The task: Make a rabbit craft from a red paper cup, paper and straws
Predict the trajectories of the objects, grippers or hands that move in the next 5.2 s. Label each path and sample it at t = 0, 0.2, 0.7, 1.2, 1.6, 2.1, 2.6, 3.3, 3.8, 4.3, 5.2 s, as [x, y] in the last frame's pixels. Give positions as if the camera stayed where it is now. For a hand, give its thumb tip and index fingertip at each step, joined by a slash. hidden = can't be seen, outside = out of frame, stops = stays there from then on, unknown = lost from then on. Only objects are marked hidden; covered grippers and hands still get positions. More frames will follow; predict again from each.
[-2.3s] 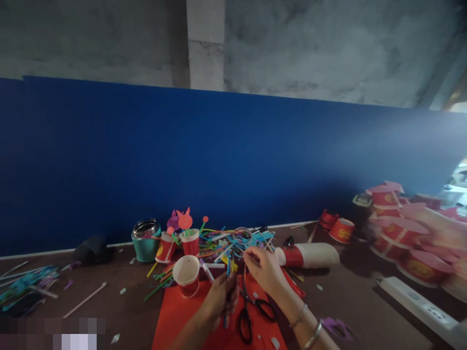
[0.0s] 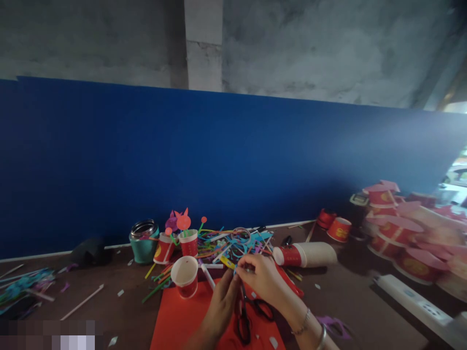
bunch of yellow, blue and pink straws: [235, 275] [234, 275] [233, 287] [232, 286] [233, 290] [233, 275] [229, 273] [229, 277] [228, 286] [229, 290] [231, 297]
left hand: [242, 275]/[244, 282] [240, 273]/[243, 280] [238, 273]/[239, 280] [230, 266]/[237, 289] [234, 269]/[233, 277] [239, 278]/[238, 270] [235, 272]/[234, 276] [230, 268]/[231, 276] [231, 268]/[230, 275] [234, 269]/[233, 272] [238, 274]/[239, 273]
right hand: [240, 268]/[238, 274] [238, 267]/[235, 273] [244, 273]/[238, 265] [239, 270]/[233, 268] [238, 271]/[232, 259] [234, 271]/[231, 259] [233, 272]/[225, 258] [237, 264]/[231, 253] [239, 263]/[235, 254] [240, 263]/[235, 253] [232, 267]/[231, 259]

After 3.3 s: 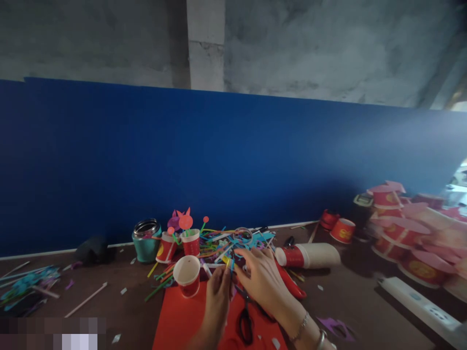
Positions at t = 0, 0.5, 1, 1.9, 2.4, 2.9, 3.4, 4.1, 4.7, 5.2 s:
bunch of yellow, blue and pink straws: [231, 277] [230, 286] [231, 289] [233, 296] [233, 276] [229, 282] [232, 286] [230, 291] [235, 297] [235, 294]
left hand: [232, 268]/[233, 276] [233, 268]/[232, 275] [236, 268]/[235, 271] [241, 274]/[241, 273] [241, 273]/[241, 283] [236, 269]/[239, 279] [237, 268]/[239, 274] [234, 269]/[232, 269] [238, 272]/[237, 274] [235, 269]/[236, 274]
right hand: [239, 264]/[233, 252] [241, 263]/[237, 254] [242, 263]/[237, 253] [234, 266]/[233, 259] [239, 274]/[229, 260] [240, 268]/[235, 255] [240, 268]/[234, 256] [241, 268]/[232, 259] [238, 277]/[229, 264] [244, 274]/[232, 262]

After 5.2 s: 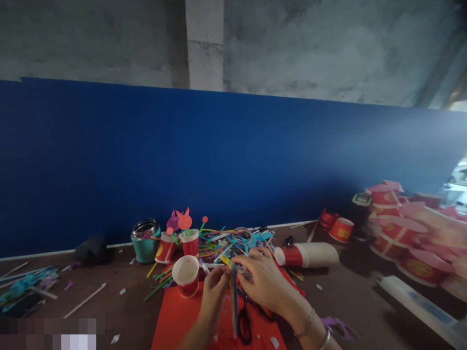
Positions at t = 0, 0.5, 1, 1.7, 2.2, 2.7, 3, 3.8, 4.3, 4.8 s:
bunch of yellow, blue and pink straws: [234, 294] [232, 291] [230, 289] [226, 276] [229, 289] [229, 289] [228, 277] [220, 303] [229, 272] [226, 262]
roll of clear tape: [244, 273] [243, 272] [240, 273] [241, 271] [242, 269] [240, 275] [241, 273] [241, 286] [241, 286] [233, 279]
black-handled scissors: [249, 313] [249, 313] [249, 313] [249, 313] [249, 313] [249, 313] [249, 313] [249, 313] [255, 309] [280, 290]
left hand: [234, 269]/[235, 274] [231, 266]/[232, 266] [237, 273]/[237, 268] [231, 269]/[232, 268] [233, 270]/[233, 265] [237, 272]/[239, 272] [233, 270]/[235, 270] [236, 267]/[233, 280] [234, 279]/[240, 275] [224, 267]/[234, 268]
right hand: [243, 273]/[231, 262] [243, 273]/[230, 258] [239, 274]/[225, 257] [238, 273]/[229, 257] [242, 272]/[231, 255] [240, 278]/[227, 260] [239, 274]/[229, 256] [252, 272]/[246, 269] [262, 312]/[253, 301] [289, 296]/[275, 290]

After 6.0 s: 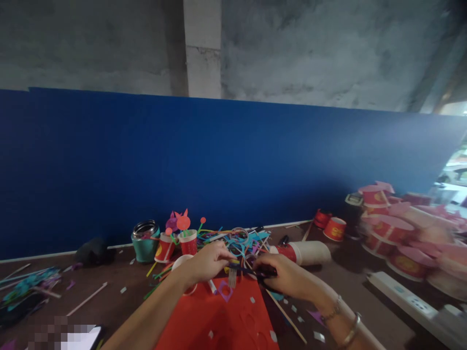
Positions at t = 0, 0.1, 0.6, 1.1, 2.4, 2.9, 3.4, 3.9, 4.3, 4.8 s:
bunch of yellow, blue and pink straws: [231, 264] [231, 265] [221, 263] [225, 287] [230, 271] [233, 268] [241, 272] [231, 284] [232, 280] [233, 280]
roll of clear tape: [232, 277] [232, 274] [222, 323] stops
black-handled scissors: [258, 272] [259, 272] [255, 279] [246, 299] stops
left hand: [230, 262]/[241, 266] [229, 263]/[240, 266] [232, 248]/[232, 242] [233, 275]/[233, 274] [236, 280]/[236, 283] [228, 273]/[226, 275] [223, 267]/[221, 268] [220, 266]/[221, 262] [221, 267]/[221, 265] [225, 271]/[228, 266]
right hand: [267, 281]/[252, 275] [269, 281]/[253, 275] [262, 287]/[253, 272] [236, 268]/[235, 276] [227, 250]/[239, 264] [234, 243]/[240, 253] [234, 254]/[246, 263] [221, 272]/[227, 277] [223, 265]/[228, 272] [223, 276]/[232, 279]

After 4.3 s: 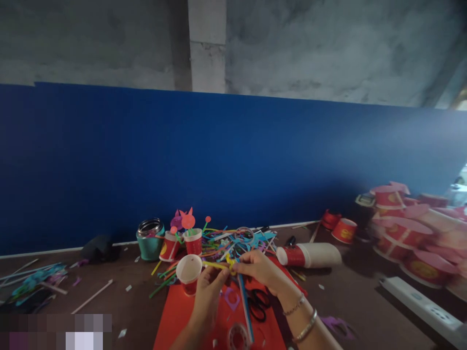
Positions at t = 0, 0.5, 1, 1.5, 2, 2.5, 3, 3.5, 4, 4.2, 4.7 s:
left hand: [228, 268]/[228, 266] [233, 273]/[235, 268] [223, 264]/[224, 264] [227, 265]/[227, 271] [225, 263]/[225, 267] [231, 266]/[232, 262] [233, 268]/[232, 264] [231, 266]/[232, 274] [225, 265]/[227, 273] [235, 271]/[234, 282] [238, 274]/[238, 289]
right hand: [230, 267]/[235, 274] [230, 278]/[239, 281] [241, 295]/[237, 288] [246, 270]/[244, 271] [242, 288]/[242, 284] [248, 291]/[240, 284] [233, 275]/[234, 277] [233, 269]/[234, 272] [236, 266]/[237, 270] [236, 269]/[242, 275] [237, 270]/[247, 277]

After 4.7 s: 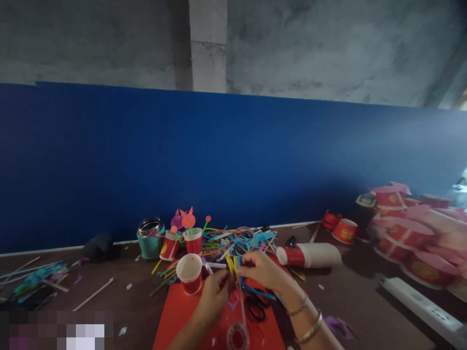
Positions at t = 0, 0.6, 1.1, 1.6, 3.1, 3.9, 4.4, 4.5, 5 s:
bunch of yellow, blue and pink straws: [239, 277] [236, 268] [229, 259] [215, 272] [209, 289] [211, 293] [224, 285] stops
red paper cup with white inside: [190, 274] [190, 274] [191, 273] [210, 291] [209, 296] [208, 300] [212, 298] stops
left hand: [238, 274]/[238, 288] [228, 269]/[227, 258] [197, 281]/[181, 258] [211, 312]/[207, 272] [215, 314]/[209, 275] [217, 319]/[216, 275] [216, 322]/[216, 277] [218, 322]/[217, 278] [219, 321]/[219, 275]
right hand: [237, 270]/[246, 276] [239, 257]/[239, 260] [234, 246]/[232, 249] [218, 271]/[216, 270] [217, 287]/[212, 293] [206, 297]/[196, 296] [223, 292]/[219, 301] [222, 292]/[216, 302] [219, 290]/[214, 304]

